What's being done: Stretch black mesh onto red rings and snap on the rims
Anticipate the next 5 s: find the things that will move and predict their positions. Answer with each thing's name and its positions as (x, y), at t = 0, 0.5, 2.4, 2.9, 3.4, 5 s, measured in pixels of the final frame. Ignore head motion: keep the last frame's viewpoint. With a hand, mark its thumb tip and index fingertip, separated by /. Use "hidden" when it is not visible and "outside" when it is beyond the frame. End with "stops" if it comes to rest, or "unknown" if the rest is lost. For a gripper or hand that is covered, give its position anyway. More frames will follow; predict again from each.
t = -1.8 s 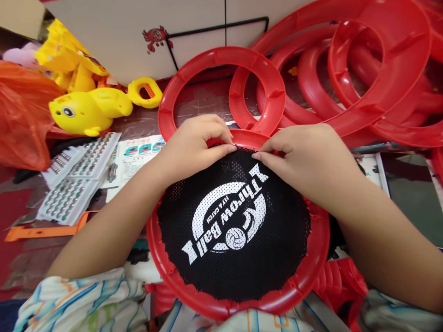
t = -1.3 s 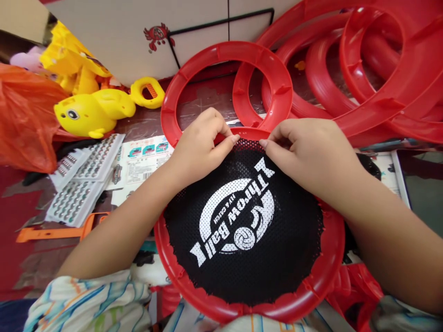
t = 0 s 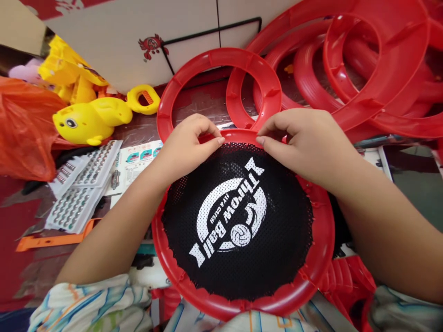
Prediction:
red ring with black Throw Ball mesh: (242, 222) (241, 225) hidden (153, 239) (215, 162) (143, 120)
red plastic rim: (219, 101) (219, 101) (223, 107) outside outside hidden
left hand: (221, 140)/(220, 141) (221, 147)/(219, 153) unknown
right hand: (266, 138)/(257, 141) (253, 149)/(256, 157) (193, 159)/(197, 147) unknown

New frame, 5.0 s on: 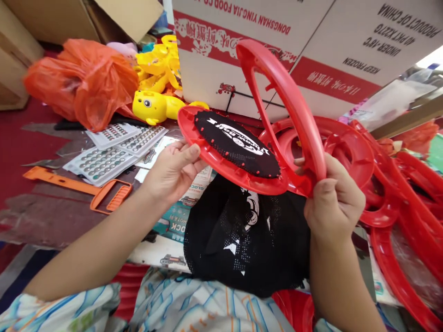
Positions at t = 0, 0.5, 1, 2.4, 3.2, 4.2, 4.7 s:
red ring with black Throw Ball mesh: (235, 148) (227, 155) (207, 128) (316, 119) (319, 131) (312, 125) (299, 115)
red plastic rim: hidden (247, 120) hidden (331, 120) (328, 120) (328, 118) (327, 108)
left hand: (206, 141)/(206, 126) (260, 208)/(237, 169) (242, 194)/(230, 151) (297, 215)/(308, 178) (284, 215)/(298, 180) (294, 217)/(306, 173) (292, 209)/(311, 178)

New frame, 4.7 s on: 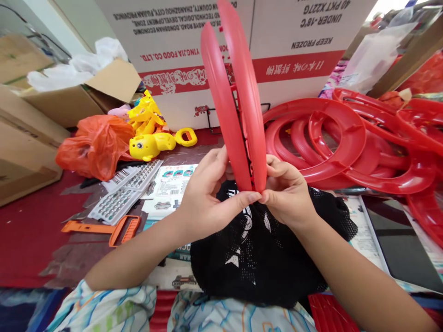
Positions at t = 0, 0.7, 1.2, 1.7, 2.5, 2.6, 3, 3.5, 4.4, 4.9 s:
red ring with black Throw Ball mesh: (225, 111) (248, 118) (254, 122) (246, 120) (205, 127) (203, 125) (209, 129) (220, 121) (216, 85) (201, 117)
red plastic rim: (244, 97) (243, 107) (249, 112) (243, 113) (224, 121) (223, 120) (226, 124) (224, 118) (212, 57) (202, 104)
left hand: (260, 195)/(260, 160) (257, 206)/(250, 167) (257, 207)/(247, 173) (255, 195)/(249, 157) (249, 183)/(226, 151) (249, 183)/(227, 155) (246, 189)/(233, 160) (235, 176)/(223, 155) (170, 178)/(163, 161) (136, 149)/(153, 139)
right hand: (256, 199)/(270, 171) (254, 214)/(270, 182) (255, 215)/(273, 184) (245, 210)/(259, 189) (242, 209)/(238, 169) (242, 209)/(239, 163) (238, 212)/(234, 165) (232, 205)/(233, 162) (266, 171)/(260, 162) (247, 192)/(253, 169)

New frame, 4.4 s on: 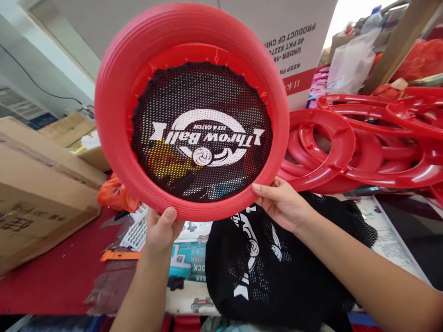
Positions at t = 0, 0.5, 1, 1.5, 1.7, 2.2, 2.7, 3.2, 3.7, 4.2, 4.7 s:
red ring with black Throw Ball mesh: (199, 129) (195, 150) (220, 163) (233, 176) (233, 176) (241, 176) (248, 176) (240, 176) (234, 175) (233, 151) (231, 131)
red plastic rim: (193, 113) (194, 141) (222, 159) (235, 175) (232, 174) (236, 172) (240, 171) (241, 175) (236, 174) (237, 150) (237, 124)
left hand: (175, 203)/(169, 190) (150, 184)/(162, 173) (173, 184)/(190, 178) (271, 222)/(246, 188) (260, 215)/(245, 193) (251, 226)/(241, 198) (242, 223)/(237, 194) (248, 222)/(247, 195) (246, 216)/(239, 190) (170, 175)/(190, 166) (171, 174)/(188, 163)
right hand: (250, 186)/(249, 177) (238, 206)/(243, 185) (297, 154)/(257, 156) (277, 172)/(240, 171) (276, 177)/(233, 178) (269, 182)/(236, 175) (265, 181)/(237, 184) (272, 189)/(239, 176) (244, 199)/(238, 183) (244, 188)/(252, 185) (228, 225)/(227, 215)

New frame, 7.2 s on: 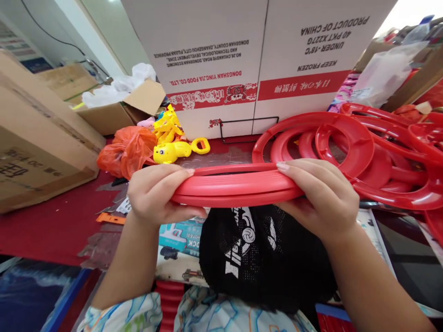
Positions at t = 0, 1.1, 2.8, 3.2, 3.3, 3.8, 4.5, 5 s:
red ring with black Throw Ball mesh: (239, 196) (215, 195) (212, 198) (210, 200) (209, 200) (214, 198) (212, 203) (211, 209)
red plastic rim: (239, 182) (215, 181) (213, 191) (211, 192) (210, 191) (214, 187) (212, 193) (210, 195)
left hand: (208, 213)/(198, 168) (210, 214)/(190, 175) unknown
right hand: (269, 192)/(272, 164) (236, 191)/(226, 179) (231, 212)/(237, 185) (226, 215)/(248, 187) (225, 216)/(247, 185) (234, 211)/(244, 176) (208, 216)/(233, 192) (202, 212)/(231, 187)

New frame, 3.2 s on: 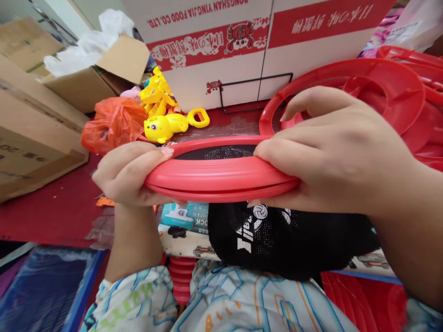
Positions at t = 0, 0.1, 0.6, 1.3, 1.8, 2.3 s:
red ring with black Throw Ball mesh: (221, 177) (221, 177) (228, 174) (226, 181) (226, 188) (229, 187)
red plastic rim: (221, 167) (221, 166) (227, 161) (225, 168) (224, 170) (227, 174)
left hand: (187, 201)/(169, 150) (188, 205)/(167, 148) (201, 202)/(174, 155) (240, 200)/(225, 167) (243, 197)/(212, 172) (217, 176)/(194, 202)
right hand: (247, 194)/(270, 159) (247, 197)/(268, 157) (264, 189)/(265, 144) (225, 197)/(251, 166) (217, 193)/(248, 160) (240, 158)/(266, 174)

